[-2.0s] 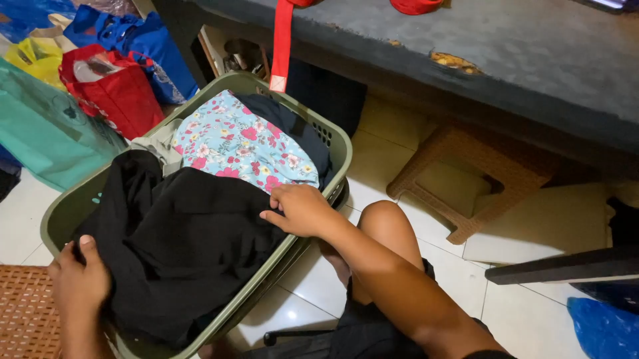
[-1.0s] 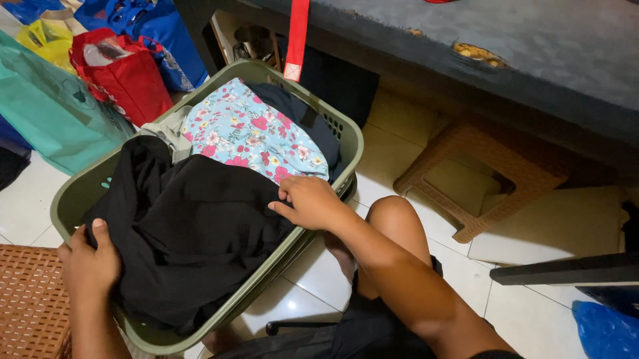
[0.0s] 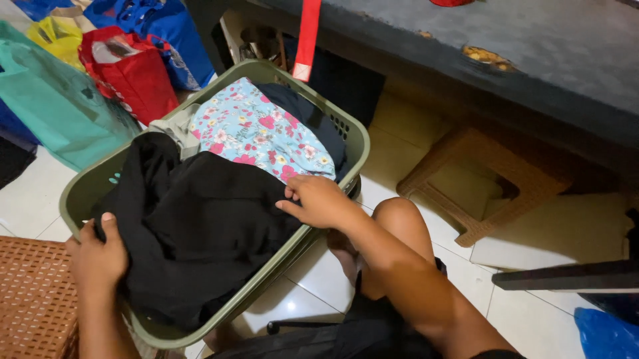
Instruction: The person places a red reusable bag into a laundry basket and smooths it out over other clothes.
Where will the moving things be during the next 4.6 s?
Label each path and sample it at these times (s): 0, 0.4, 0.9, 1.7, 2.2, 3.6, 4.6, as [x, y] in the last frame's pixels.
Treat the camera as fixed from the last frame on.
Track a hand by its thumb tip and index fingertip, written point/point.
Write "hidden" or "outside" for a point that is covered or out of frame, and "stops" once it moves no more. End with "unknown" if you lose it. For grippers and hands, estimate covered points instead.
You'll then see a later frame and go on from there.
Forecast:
red reusable bag with white lettering: [449, 3] outside [188, 42] [200, 166] [224, 160] [217, 164] [206, 167]
left hand: [108, 217]/[91, 225] [121, 225]/[104, 232] [67, 225]/[58, 206] [215, 217]/[193, 203] [208, 226]/[175, 219] [154, 203]/[139, 175] [80, 226]/[46, 194]
right hand: [282, 206]/[294, 200] [368, 4]/outside [289, 141]/[327, 129] [275, 221]/[289, 212] [170, 184]/[164, 174] [303, 198]/[300, 189] [280, 224]/[280, 215]

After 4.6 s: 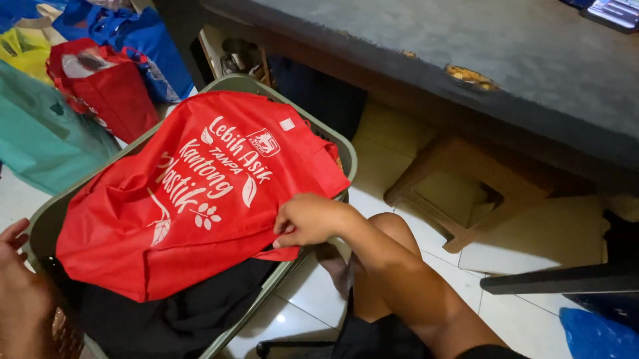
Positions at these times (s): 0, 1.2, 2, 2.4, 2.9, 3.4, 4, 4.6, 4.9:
left hand: [62, 256]/[23, 223] [140, 240]/[125, 214] [148, 238]/[131, 213] [56, 263]/[43, 240] [64, 242]/[40, 252] [75, 241]/[25, 259] [79, 241]/[25, 258] [70, 242]/[32, 257] [45, 240]/[36, 241]
right hand: [281, 245]/[281, 235] [298, 161]/[319, 117] [299, 163]/[318, 119] [300, 148]/[322, 116] [301, 149]/[322, 118] [302, 152]/[320, 118] stops

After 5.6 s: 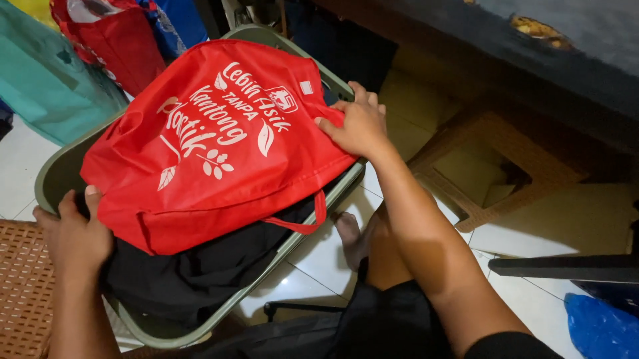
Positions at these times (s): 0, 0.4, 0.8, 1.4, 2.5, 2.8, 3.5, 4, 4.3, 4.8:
red reusable bag with white lettering: [218, 145] [217, 144] [217, 144] [217, 144] [217, 145] [218, 144] [218, 146] [213, 141] [244, 132] [248, 138]
left hand: [92, 190]/[71, 195] [92, 188]/[74, 196] [90, 189]/[76, 197] [94, 189]/[78, 199] [95, 189]/[80, 198] [95, 189]/[79, 197] [94, 190]/[77, 197] [96, 188]/[79, 193] [79, 177]/[82, 174] [79, 179]/[76, 177]
right hand: [320, 121]/[335, 110] [321, 122]/[337, 107] [321, 122]/[339, 104] [322, 123]/[339, 103] [322, 122]/[340, 102] [323, 122]/[340, 102] [346, 138]/[357, 126] [330, 135]/[337, 132] [315, 152]/[320, 136] [334, 117]/[335, 108]

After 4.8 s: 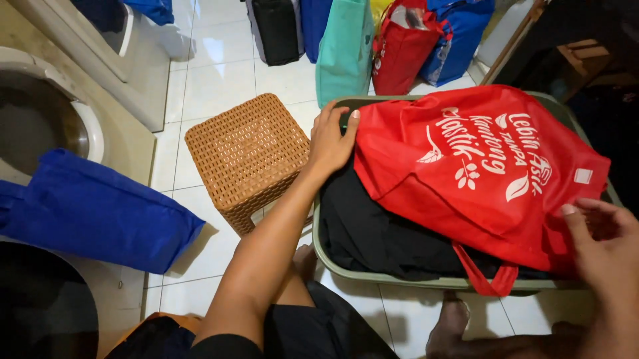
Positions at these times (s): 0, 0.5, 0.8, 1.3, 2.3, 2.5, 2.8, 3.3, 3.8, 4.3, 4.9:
red reusable bag with white lettering: [479, 170] [475, 172] [475, 172] [462, 161] stops
left hand: [355, 115]/[345, 112] [359, 115]/[354, 112] [359, 117]/[355, 113] [367, 125]/[369, 114] [374, 144]/[374, 134] stops
right hand: [573, 210]/[582, 203] [579, 217]/[589, 207] [575, 218]/[585, 205] [521, 216]/[523, 202] [523, 216]/[524, 205] [523, 217]/[524, 206] [522, 217]/[523, 207] [526, 218]/[525, 208] [518, 218]/[520, 208] stops

